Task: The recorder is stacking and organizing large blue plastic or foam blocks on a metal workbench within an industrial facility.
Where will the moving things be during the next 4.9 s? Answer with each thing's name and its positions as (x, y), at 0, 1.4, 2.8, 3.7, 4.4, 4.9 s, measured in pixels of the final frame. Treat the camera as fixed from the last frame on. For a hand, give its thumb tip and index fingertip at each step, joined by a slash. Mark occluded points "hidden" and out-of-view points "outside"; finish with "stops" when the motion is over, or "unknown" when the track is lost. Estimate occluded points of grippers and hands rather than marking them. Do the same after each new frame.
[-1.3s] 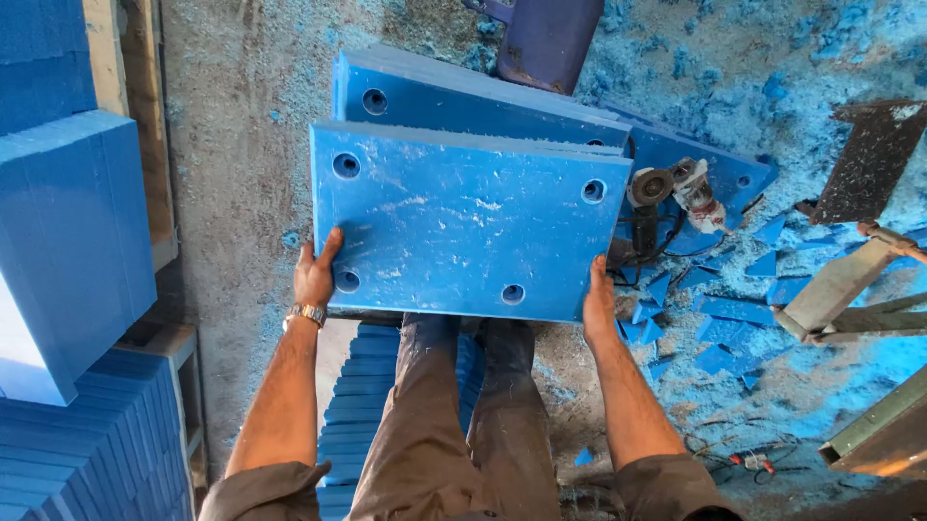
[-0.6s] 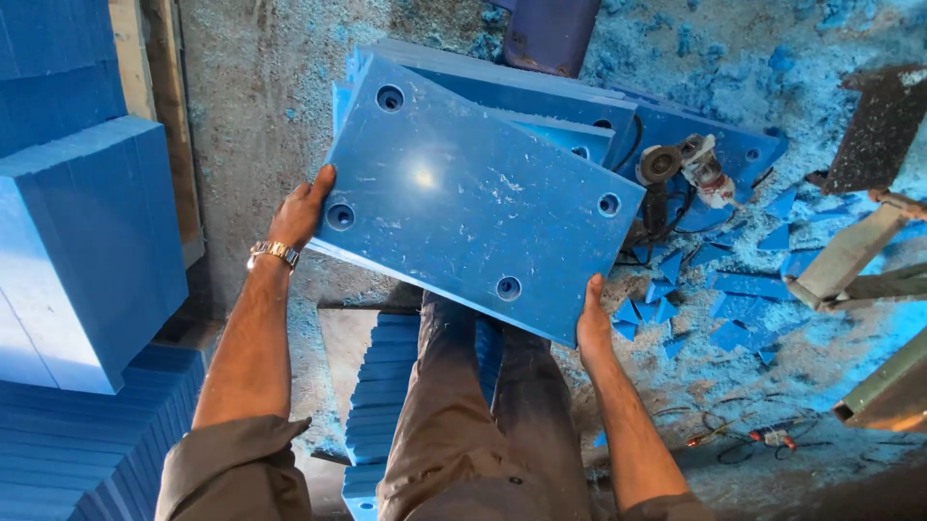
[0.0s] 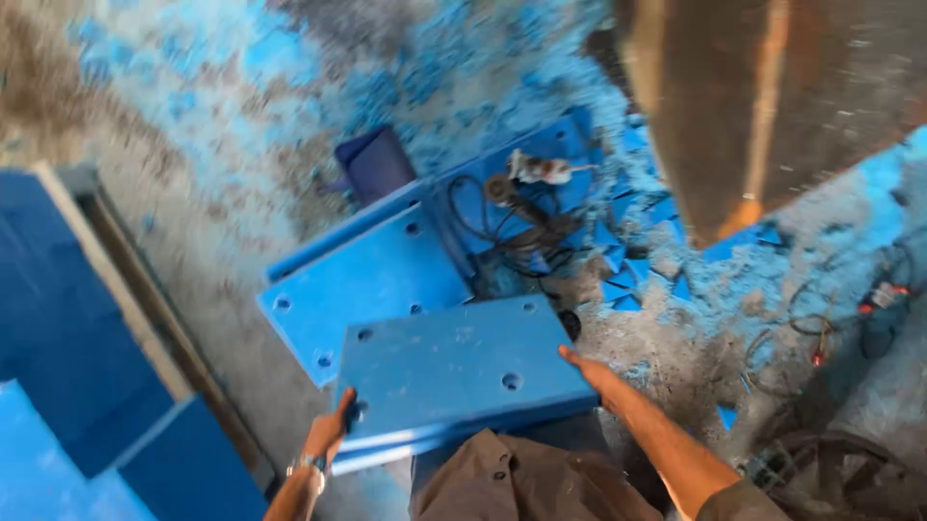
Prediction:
blue plastic plate with four holes: (461, 368) (861, 226) (916, 28) (798, 11) (734, 76) (734, 76)
blue plastic plate with four holes: (463, 434) outside outside (878, 31) (871, 57) outside
left hand: (352, 392)/(352, 430) (873, 190)/(844, 215) (871, 18)/(835, 28) outside/(739, 7) (805, 20)/(763, 31) (924, 8)/(869, 38)
right hand: (563, 348)/(565, 368) outside outside outside outside outside

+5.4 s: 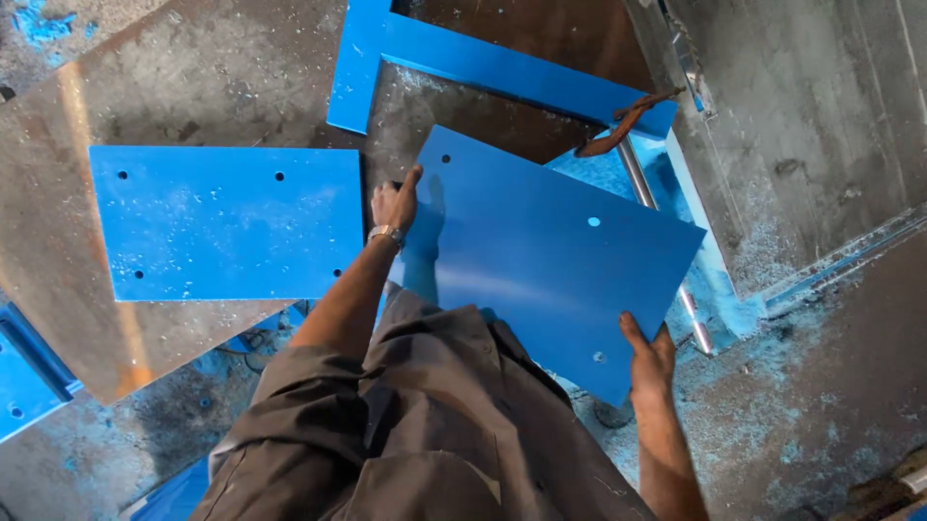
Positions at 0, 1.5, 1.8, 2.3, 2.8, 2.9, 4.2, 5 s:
blue plastic plate with four holes: (543, 260) (597, 221) (597, 220) (584, 203) (568, 182) (571, 182) outside outside
left hand: (418, 170)/(396, 187) (385, 232)/(396, 231) (384, 233)/(396, 235) (389, 238)/(399, 236) (398, 232)/(423, 238) (413, 226)/(437, 240) outside outside
right hand: (625, 320)/(635, 303) (682, 263)/(681, 256) (685, 255)/(688, 243) (677, 220)/(683, 216) (649, 189)/(666, 187) (651, 190)/(667, 186) outside outside/(667, 19)

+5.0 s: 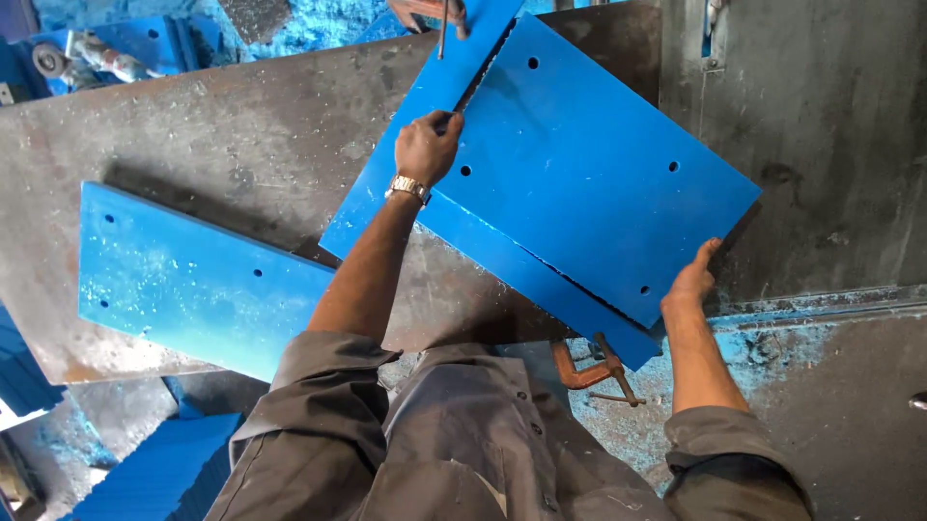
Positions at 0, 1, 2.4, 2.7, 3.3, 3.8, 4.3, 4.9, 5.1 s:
blue plastic plate with four holes: (587, 171) (573, 163) (566, 189) (566, 186) (575, 167) stops
left hand: (460, 115)/(451, 114) (461, 165)/(407, 108) (459, 166)/(420, 110) stops
right hand: (717, 239)/(688, 254) (708, 241)/(695, 252) (624, 336)/(642, 300) (593, 342)/(628, 291) (588, 348)/(628, 289) (600, 332)/(630, 288) (590, 345)/(630, 291) (591, 349)/(630, 290) (601, 344)/(637, 293)

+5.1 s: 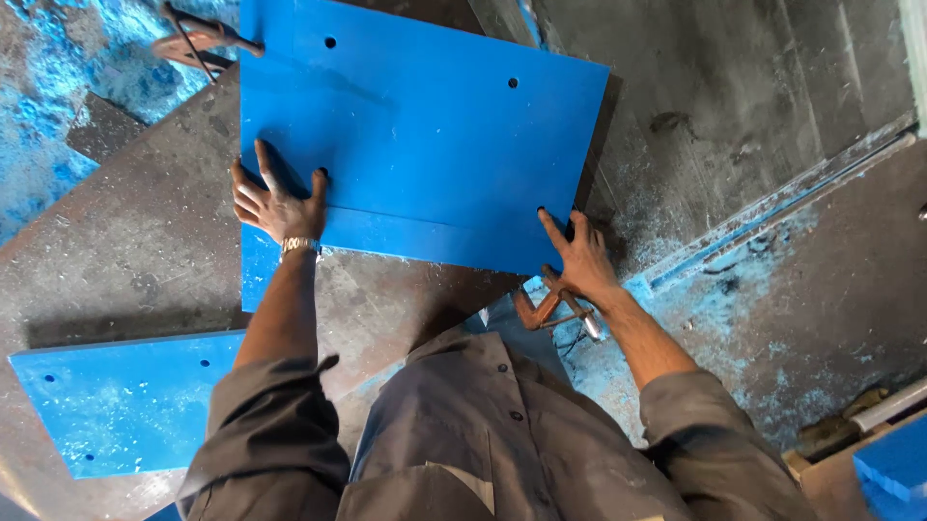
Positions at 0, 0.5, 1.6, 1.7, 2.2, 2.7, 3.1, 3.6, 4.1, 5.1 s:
blue plastic plate with four holes: (127, 404) (127, 404) (127, 404) (127, 404) (149, 453) (271, 487) (462, 515) outside (902, 322) outside
blue plastic plate with four holes: (440, 127) (433, 150) stops
left hand: (321, 176)/(252, 143) (542, 410)/(568, 369) outside outside outside/(210, 508) (181, 507)/(199, 472) outside/(310, 518) outside/(708, 491) (746, 249)/(730, 233) (763, 312)/(748, 304)
right hand: (544, 274)/(543, 210) (569, 285)/(586, 249) (358, 415)/(367, 407) (331, 420)/(344, 411) (269, 473)/(298, 441) outside outside outside/(779, 513) (857, 370)/(817, 364) (893, 188)/(840, 173)

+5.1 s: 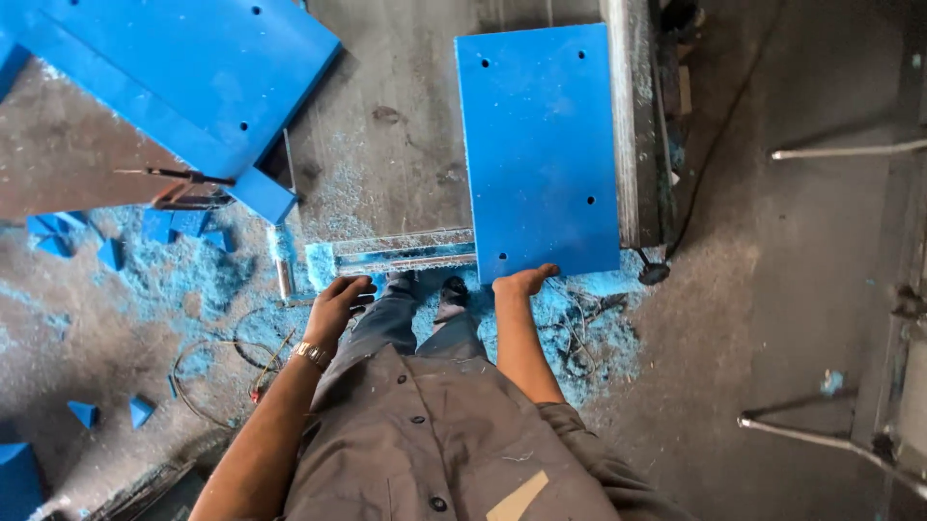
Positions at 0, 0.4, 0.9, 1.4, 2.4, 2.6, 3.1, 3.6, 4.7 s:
blue plastic plate with four holes: (539, 152) (505, 139) (331, 233) hidden hidden hidden hidden hidden hidden
left hand: (361, 282)/(369, 282) (324, 306)/(332, 305) (175, 398)/(191, 394) outside/(1, 514) outside outside outside outside outside
right hand: (561, 264)/(540, 243) (560, 244)/(540, 232) unknown

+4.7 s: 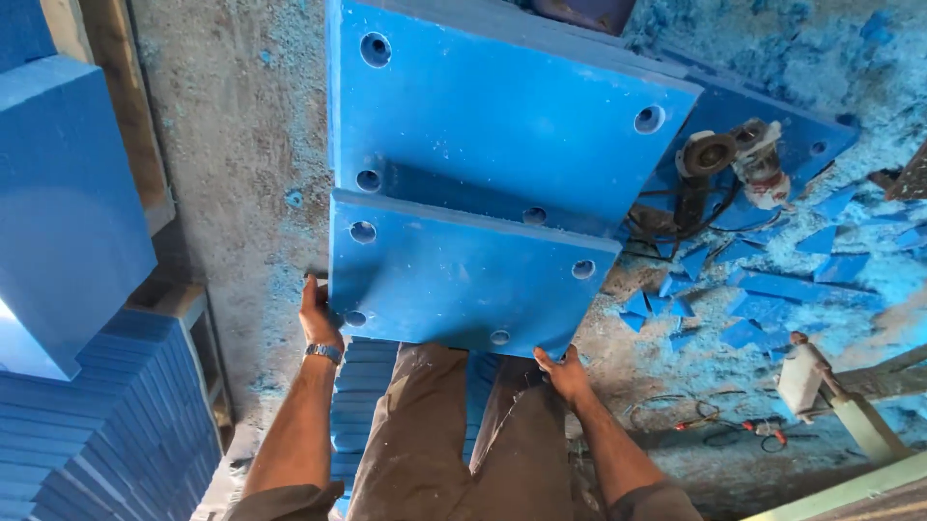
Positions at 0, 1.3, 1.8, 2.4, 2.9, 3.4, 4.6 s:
pair of blue plastic plates with holes: (466, 278) (496, 131) (495, 137) (463, 249) (480, 227) (612, 487) outside
left hand: (310, 276)/(337, 284) (329, 154)/(318, 144) (336, 134)/(328, 146) (316, 213)/(307, 222) (349, 175)/(315, 204) (386, 446)/(405, 397) outside
right hand: (536, 349)/(556, 344) (588, 252)/(612, 245) (630, 212)/(620, 211) (610, 320)/(583, 336) (626, 256)/(599, 270) outside outside

